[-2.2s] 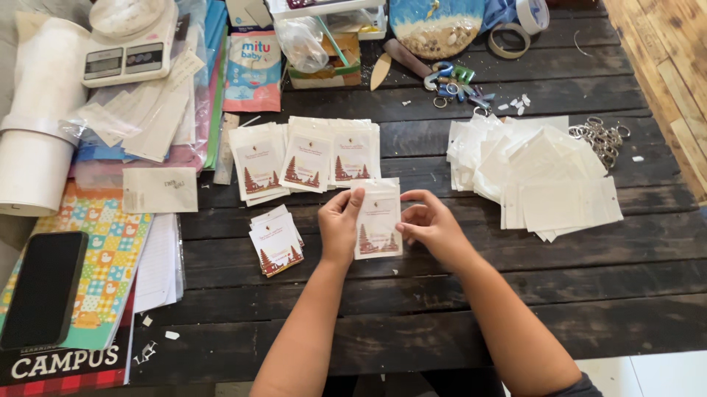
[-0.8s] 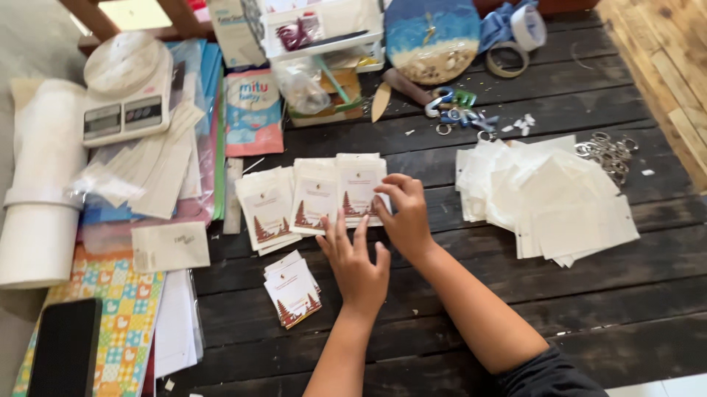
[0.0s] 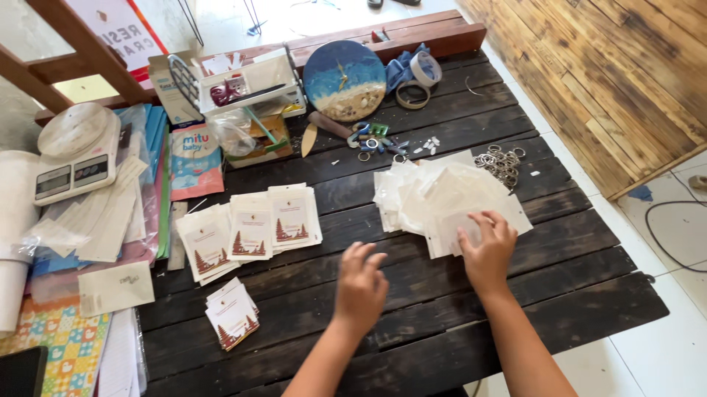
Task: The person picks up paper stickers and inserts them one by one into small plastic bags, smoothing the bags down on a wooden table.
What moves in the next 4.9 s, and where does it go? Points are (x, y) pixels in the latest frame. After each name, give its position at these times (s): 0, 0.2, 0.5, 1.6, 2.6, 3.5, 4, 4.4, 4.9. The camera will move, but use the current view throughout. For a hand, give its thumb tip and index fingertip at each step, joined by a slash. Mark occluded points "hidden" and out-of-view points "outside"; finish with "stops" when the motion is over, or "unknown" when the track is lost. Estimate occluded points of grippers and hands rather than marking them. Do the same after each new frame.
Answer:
small white plastic zip bag: (464, 229) (464, 229) (469, 233) (433, 231) (364, 288) (355, 303) (349, 309) stops
left hand: (376, 271)/(382, 256) (437, 274)/(441, 253) (446, 274)/(447, 252) (367, 286)/(373, 267) (341, 302)/(327, 287) (327, 279)/(332, 268) (311, 278)/(323, 265) (311, 318)/(317, 309) (208, 335)/(195, 323)
right hand: (462, 230)/(470, 216) (456, 234)/(477, 216) (454, 236)/(480, 218) (425, 243)/(448, 222) (375, 275)/(351, 266) (368, 318)/(377, 288) (345, 337)/(333, 334) (327, 339)/(329, 324) (263, 316)/(259, 303)

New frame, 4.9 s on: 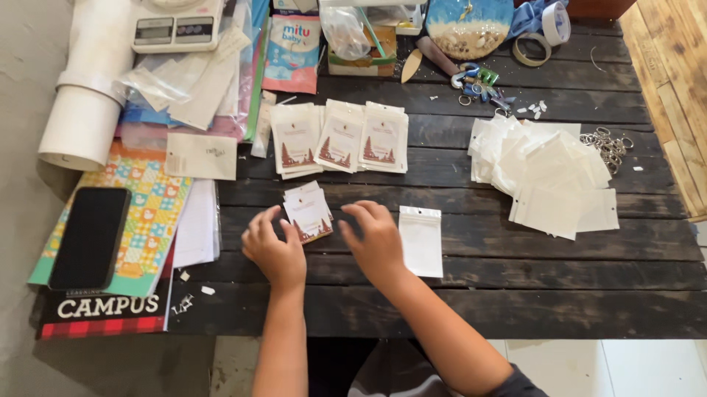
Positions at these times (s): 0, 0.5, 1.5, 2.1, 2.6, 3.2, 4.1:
small white plastic zip bag: (421, 241) (421, 241) (421, 241) (421, 241) (416, 244) (417, 244) (413, 225)
paper sticker with brown temple print: (309, 215) (307, 212) (326, 201) (424, 220) (423, 208) (427, 208) (450, 221)
left hand: (283, 225)/(276, 210) (295, 222)/(287, 210) (284, 221)/(283, 214) (419, 224)/(414, 212) (404, 207)/(403, 198) (403, 230)/(404, 213) (411, 212)/(412, 192)
right hand: (344, 222)/(345, 209) (313, 219)/(326, 194) (333, 200)/(338, 199) (428, 214)/(430, 193) (430, 202)/(435, 188) (433, 198)/(436, 190) (438, 193)/(443, 196)

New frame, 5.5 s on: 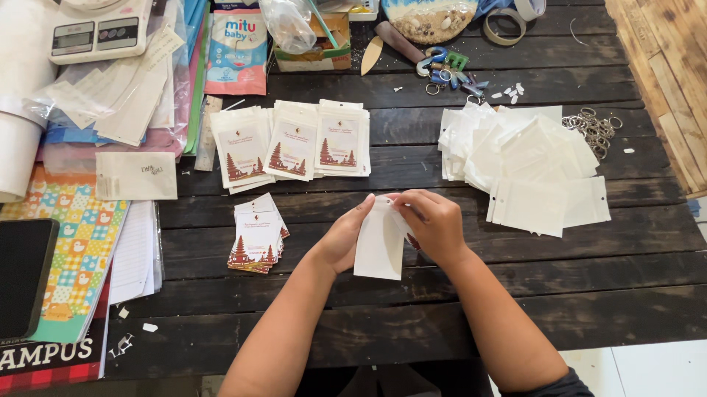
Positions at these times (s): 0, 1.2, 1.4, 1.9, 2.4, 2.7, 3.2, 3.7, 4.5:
paper sticker with brown temple print: (411, 229) (410, 241) (408, 242) (413, 246) (434, 247) (429, 244) (431, 236) (420, 200) (408, 171)
left hand: (379, 191)/(402, 197) (381, 201)/(401, 199) (379, 198)/(398, 195) (383, 201)/(398, 201) (386, 219)/(400, 207) (385, 219)/(401, 211) (378, 214)/(401, 196) (356, 199)/(386, 177) (369, 208)/(394, 189)
right hand: (396, 203)/(394, 204) (394, 217)/(397, 216) (393, 220)/(396, 219) (390, 221)/(397, 219) (402, 230)/(404, 230) (402, 227)/(403, 223) (410, 216)/(415, 193) (423, 199)/(430, 168) (424, 168)/(433, 154)

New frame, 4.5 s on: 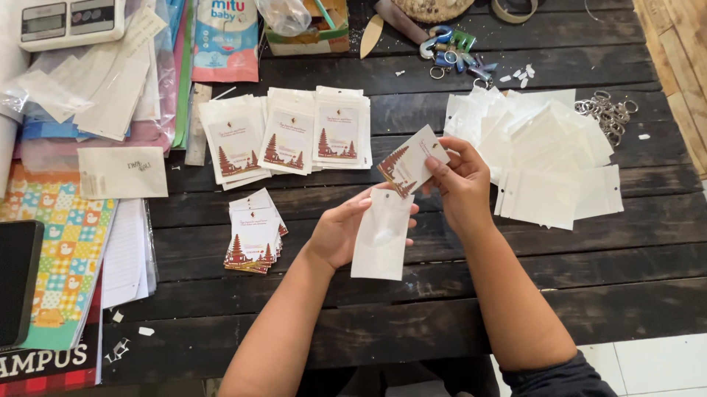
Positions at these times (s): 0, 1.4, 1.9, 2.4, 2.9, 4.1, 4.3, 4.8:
paper sticker with brown temple print: (413, 161) (417, 175) (411, 184) (399, 194) (399, 191) stops
left hand: (373, 203)/(399, 181) (373, 205)/(403, 185) (376, 207)/(404, 188) (371, 194)/(409, 198) (377, 194)/(409, 193) (374, 195)/(404, 180) stops
right hand: (430, 158)/(439, 143) (417, 182)/(427, 141) (411, 192)/(421, 150) (396, 204)/(397, 164) (394, 203)/(397, 161) (397, 190)/(406, 165) (401, 187)/(411, 159) (402, 196)/(408, 164)

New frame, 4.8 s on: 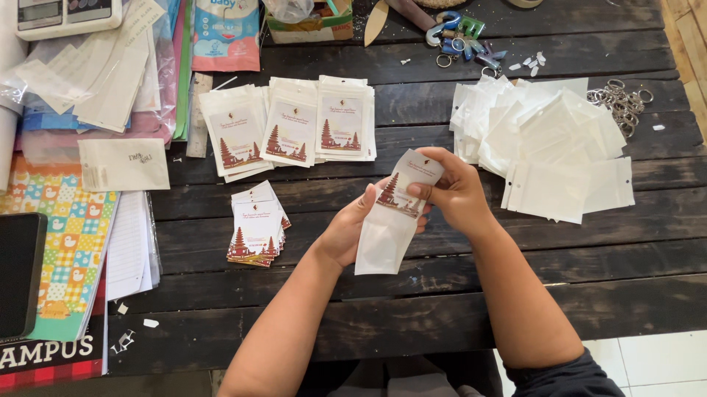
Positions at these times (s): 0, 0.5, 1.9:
left hand: (374, 185)/(410, 173) (377, 186)/(407, 174) (380, 184)/(421, 195)
right hand: (408, 190)/(414, 157) (401, 193)/(407, 157) (412, 168)/(409, 164)

